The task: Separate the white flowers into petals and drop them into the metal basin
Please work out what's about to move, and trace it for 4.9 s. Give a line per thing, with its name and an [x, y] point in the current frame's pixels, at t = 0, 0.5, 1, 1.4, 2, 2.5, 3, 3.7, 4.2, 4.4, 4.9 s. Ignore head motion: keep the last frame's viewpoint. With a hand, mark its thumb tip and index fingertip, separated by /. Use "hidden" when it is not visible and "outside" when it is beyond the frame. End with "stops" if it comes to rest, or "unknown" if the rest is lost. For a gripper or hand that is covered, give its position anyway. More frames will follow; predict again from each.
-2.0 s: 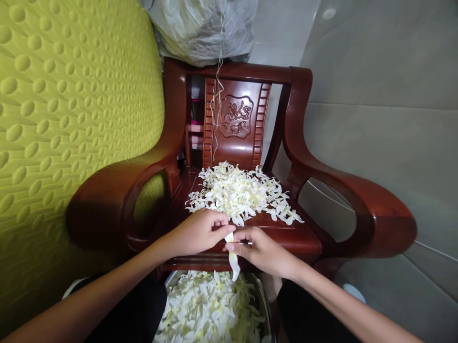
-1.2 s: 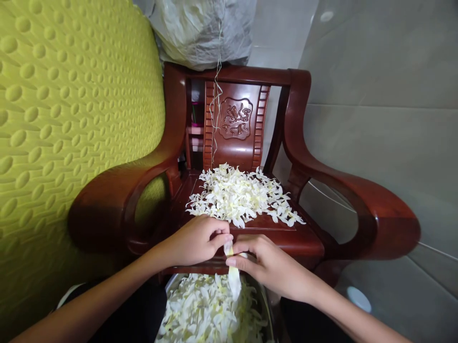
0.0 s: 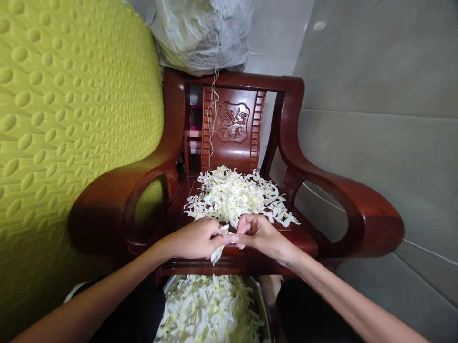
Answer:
white flower: [222, 239] [223, 235] [228, 241] [238, 260] [236, 236] [242, 240] [242, 244] [246, 240] [245, 234] [247, 234] [248, 230]
left hand: [231, 235]/[216, 252] [231, 235]/[227, 252] [233, 242]/[220, 260] [235, 255]/[221, 279] [241, 242]/[236, 256] [242, 242]/[237, 259] [236, 241]/[236, 251] [238, 235]/[233, 247] [233, 242]/[233, 261] [236, 246]/[237, 264] [232, 246]/[240, 264]
right hand: [232, 239]/[241, 233] [238, 239]/[240, 238] [245, 258]/[245, 253] [252, 278]/[251, 261] [254, 242]/[251, 242] [245, 250]/[244, 256] [243, 250]/[237, 261] [240, 237]/[238, 248] [242, 230]/[246, 252] [244, 231]/[251, 257] [244, 231]/[248, 257]

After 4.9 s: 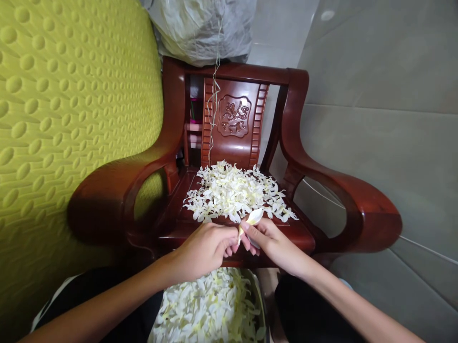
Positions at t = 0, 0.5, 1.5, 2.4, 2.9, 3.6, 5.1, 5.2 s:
white flower: [247, 224] [250, 222] [255, 227] [250, 234] [252, 283] [254, 257] [230, 211] [227, 218]
left hand: [230, 239]/[238, 257] [231, 224]/[235, 239] [230, 235]/[238, 245] [230, 238]/[228, 248] [249, 251]/[237, 263] [248, 233]/[235, 247] [232, 223]/[225, 221] [229, 220]/[226, 220]
right hand: [242, 225]/[246, 250] [245, 223]/[252, 249] [254, 229]/[257, 241] [241, 241]/[246, 255] unknown

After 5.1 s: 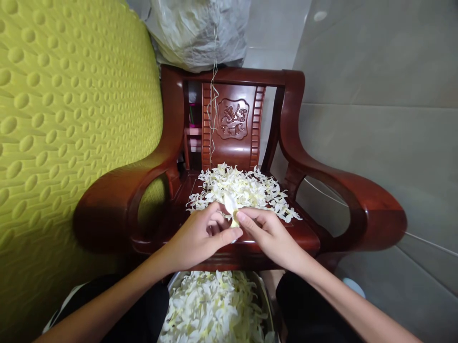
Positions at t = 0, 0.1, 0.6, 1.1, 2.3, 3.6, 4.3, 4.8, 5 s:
white flower: [233, 213] [230, 221] [223, 210] [229, 219] [201, 198] hidden hidden hidden hidden
white flower: hidden hidden hidden hidden [238, 217] [233, 207] [228, 204] stops
left hand: [235, 225]/[229, 224] [233, 223]/[229, 223] [228, 220]/[221, 227] [217, 239]/[220, 223] [208, 209]/[205, 214] [227, 214]/[226, 230] [218, 216]/[215, 229] [223, 226]/[219, 224] [223, 224]/[222, 223]
right hand: [237, 215]/[237, 236] [240, 215]/[236, 234] [231, 224]/[232, 230] [245, 199]/[242, 210] [240, 226]/[238, 228] [225, 213]/[228, 221] [224, 208]/[227, 211] [215, 211]/[222, 212] [221, 212]/[223, 213]

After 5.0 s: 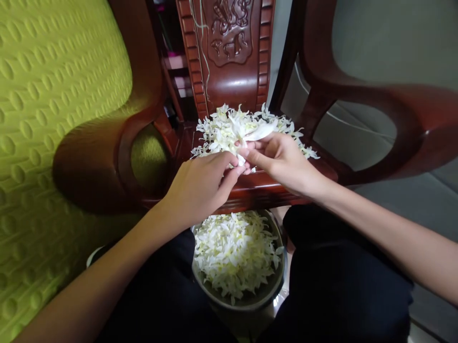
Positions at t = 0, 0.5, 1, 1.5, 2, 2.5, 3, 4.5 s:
white flower: [243, 140] [247, 154] [246, 161] [240, 168] [249, 154] [252, 150] [252, 153] [254, 157]
left hand: [240, 172]/[237, 171] [239, 172]/[229, 175] [244, 178]/[233, 178] [227, 183]/[232, 185] [231, 178]/[232, 183] [235, 165]/[243, 182] [231, 181]/[234, 191] [233, 177]/[234, 188]
right hand: [237, 155]/[239, 158] [238, 170]/[246, 161] [240, 172]/[244, 172] [238, 170]/[242, 178] [242, 159]/[246, 165] [245, 162]/[248, 153] [242, 163]/[246, 155] [244, 160]/[248, 158]

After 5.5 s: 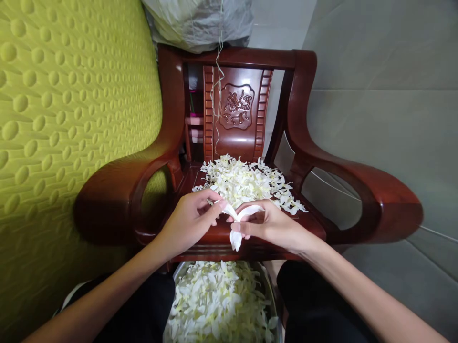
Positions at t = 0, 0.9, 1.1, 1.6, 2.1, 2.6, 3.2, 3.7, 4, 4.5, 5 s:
white flower: [237, 219] [239, 211] [239, 225] [228, 237] [230, 237] [233, 246] [227, 227] [231, 242] [221, 255] [227, 227] hidden
left hand: [228, 204]/[227, 207] [226, 203]/[217, 217] [227, 204]/[228, 204] [230, 220]/[229, 222] [231, 224]/[229, 210] [223, 227]/[228, 221] [211, 213]/[215, 210] [234, 234]/[228, 246] [231, 240]/[219, 252] [228, 219]/[223, 230] [230, 254]/[230, 250]
right hand: [232, 230]/[234, 227] [234, 216]/[234, 218] [231, 239]/[231, 240] [230, 249]/[227, 256] [231, 233]/[232, 245] [229, 237]/[231, 252] [236, 221]/[227, 220] [235, 228]/[228, 227] [238, 225]/[230, 224] [257, 208]/[251, 211] [239, 223]/[238, 218]

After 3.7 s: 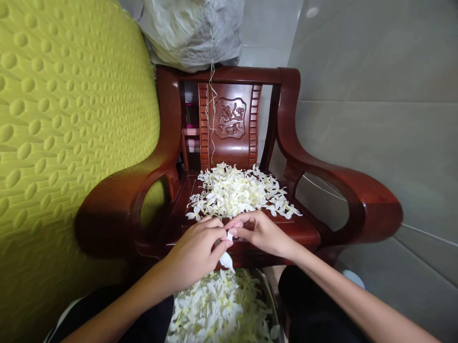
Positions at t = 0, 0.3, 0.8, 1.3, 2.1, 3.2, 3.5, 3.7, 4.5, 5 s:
white flower: [227, 247] [218, 260] [223, 233] hidden hidden hidden hidden hidden hidden hidden
white flower: hidden hidden hidden hidden [245, 211] [236, 204] [232, 205] [233, 210] [235, 214] [241, 211]
left hand: [229, 239]/[224, 251] [227, 245]/[216, 258] [224, 225]/[220, 236] [228, 260]/[227, 256] [224, 248]/[222, 247] [231, 221]/[228, 217] [233, 209]/[230, 218] [235, 218]/[232, 226] [233, 219]/[230, 227] [233, 220]/[231, 223]
right hand: [230, 233]/[223, 233] [233, 230]/[225, 230] [252, 214]/[247, 217] [235, 229]/[235, 225] [245, 211]/[248, 212] [251, 208]/[248, 209] [242, 212]/[240, 210] [239, 207]/[239, 213] [235, 214]/[236, 214] [242, 216]/[239, 202]

